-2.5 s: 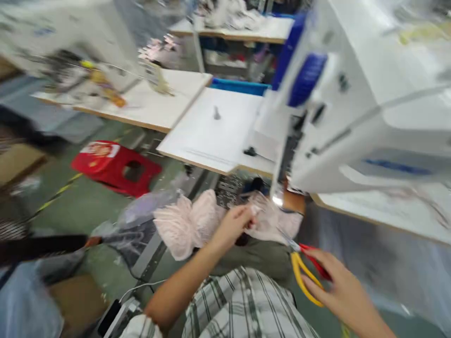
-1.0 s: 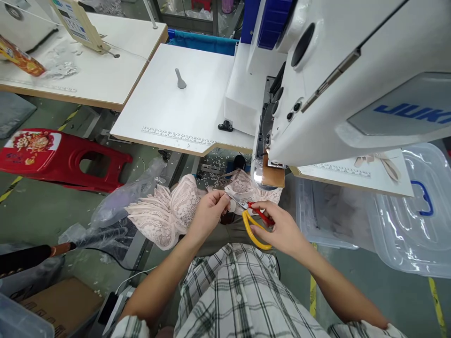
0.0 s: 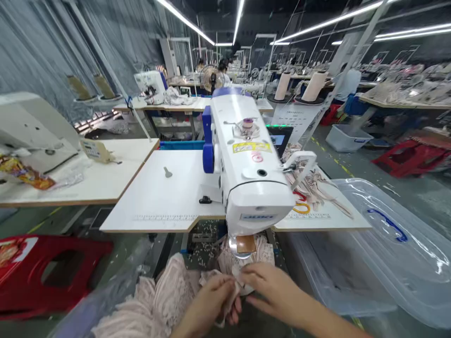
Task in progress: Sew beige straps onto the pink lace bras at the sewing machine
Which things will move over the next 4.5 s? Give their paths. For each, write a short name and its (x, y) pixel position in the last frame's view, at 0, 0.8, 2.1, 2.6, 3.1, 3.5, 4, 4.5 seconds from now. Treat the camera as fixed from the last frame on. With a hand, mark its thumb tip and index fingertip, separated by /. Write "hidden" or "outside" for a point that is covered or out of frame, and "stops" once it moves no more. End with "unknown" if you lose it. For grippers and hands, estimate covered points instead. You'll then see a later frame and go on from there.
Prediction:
pink lace bra: (236, 272) (251, 286) (241, 257) (242, 258) (244, 253) (242, 252) (248, 247) (250, 246)
left hand: (241, 276)/(239, 296) outside/(236, 280) (247, 260)/(244, 238) (246, 259)/(243, 239) (245, 260)/(242, 239) (242, 263)/(241, 242) (249, 266)/(249, 243) (250, 270)/(233, 236)
right hand: (250, 288)/(239, 276) (258, 270)/(255, 277) unknown

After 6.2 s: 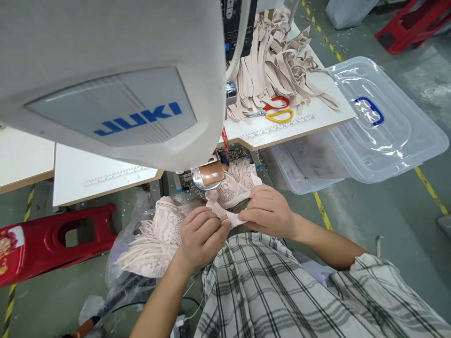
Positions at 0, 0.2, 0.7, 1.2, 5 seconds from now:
pink lace bra: (231, 195) (230, 195) (230, 194) (256, 195) hidden
pink lace bra: (155, 239) (155, 239) (155, 239) (155, 239) (233, 204)
left hand: (225, 220)/(230, 229) (226, 220)/(231, 230) (230, 219)/(220, 210) (204, 205)/(207, 195) (215, 196)/(217, 210)
right hand: (240, 214)/(241, 220) (240, 213)/(242, 221) (238, 201)/(236, 205) (357, 161)/(317, 161) (249, 168)/(249, 169)

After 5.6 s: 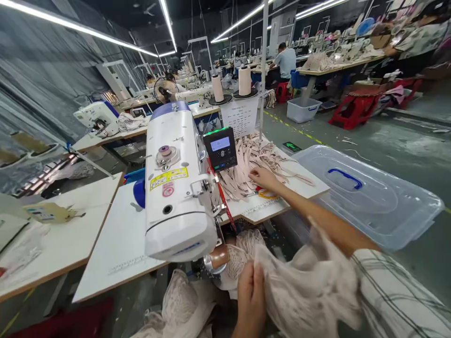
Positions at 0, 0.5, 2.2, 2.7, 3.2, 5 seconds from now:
pink lace bra: (303, 286) (251, 279) (221, 296) (223, 292) (228, 281) (230, 269)
left hand: (259, 272)/(265, 287) (249, 278)/(253, 271) (214, 264)/(221, 257) (213, 264)/(219, 255) (214, 265)/(220, 256) (227, 272)/(222, 255)

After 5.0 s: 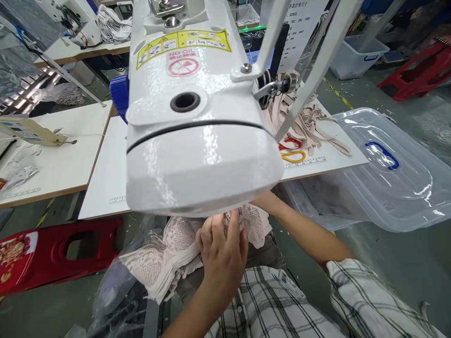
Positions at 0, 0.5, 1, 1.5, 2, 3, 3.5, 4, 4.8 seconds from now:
pink lace bra: (243, 225) (244, 228) (241, 225) (233, 230) (238, 226) (274, 248) (239, 242) (242, 250) (229, 254)
beige strap: hidden hidden hidden hidden hidden (266, 204) (310, 201) (235, 249) (231, 262)
left hand: (239, 227)/(236, 210) (238, 224)/(237, 208) (220, 224)/(210, 207) (208, 211)/(205, 213) (216, 206)/(210, 209) (272, 265)/(263, 269) (192, 237)/(192, 237) (233, 255)/(235, 242) (230, 261)/(227, 272)

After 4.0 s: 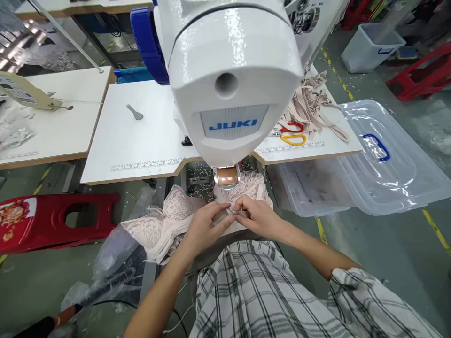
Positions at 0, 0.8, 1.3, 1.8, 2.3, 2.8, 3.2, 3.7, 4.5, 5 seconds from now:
pink lace bra: (238, 211) (226, 214) (232, 210) (236, 214) (242, 215) (235, 213) (235, 211) (241, 217) (240, 211) (239, 210)
beige strap: (233, 210) (228, 220) (230, 212) (230, 212) (233, 204) (230, 223) (228, 223) (232, 209) (237, 198) (238, 202)
left hand: (230, 214)/(232, 206) (227, 218)/(223, 229) (227, 215)/(227, 220) (226, 210)/(227, 221) (223, 211)/(230, 212) (222, 222)/(230, 225) (219, 221)/(227, 217) (229, 204)/(230, 206) (229, 206)/(232, 207) (230, 204)/(234, 205)
right hand: (233, 216)/(235, 213) (225, 221)/(227, 225) (229, 214)/(227, 215) (231, 213)/(226, 214) (236, 201)/(235, 204) (240, 233)/(233, 238) (235, 227)/(230, 235) (234, 215)/(226, 217) (236, 198)/(235, 205) (237, 206)/(236, 213)

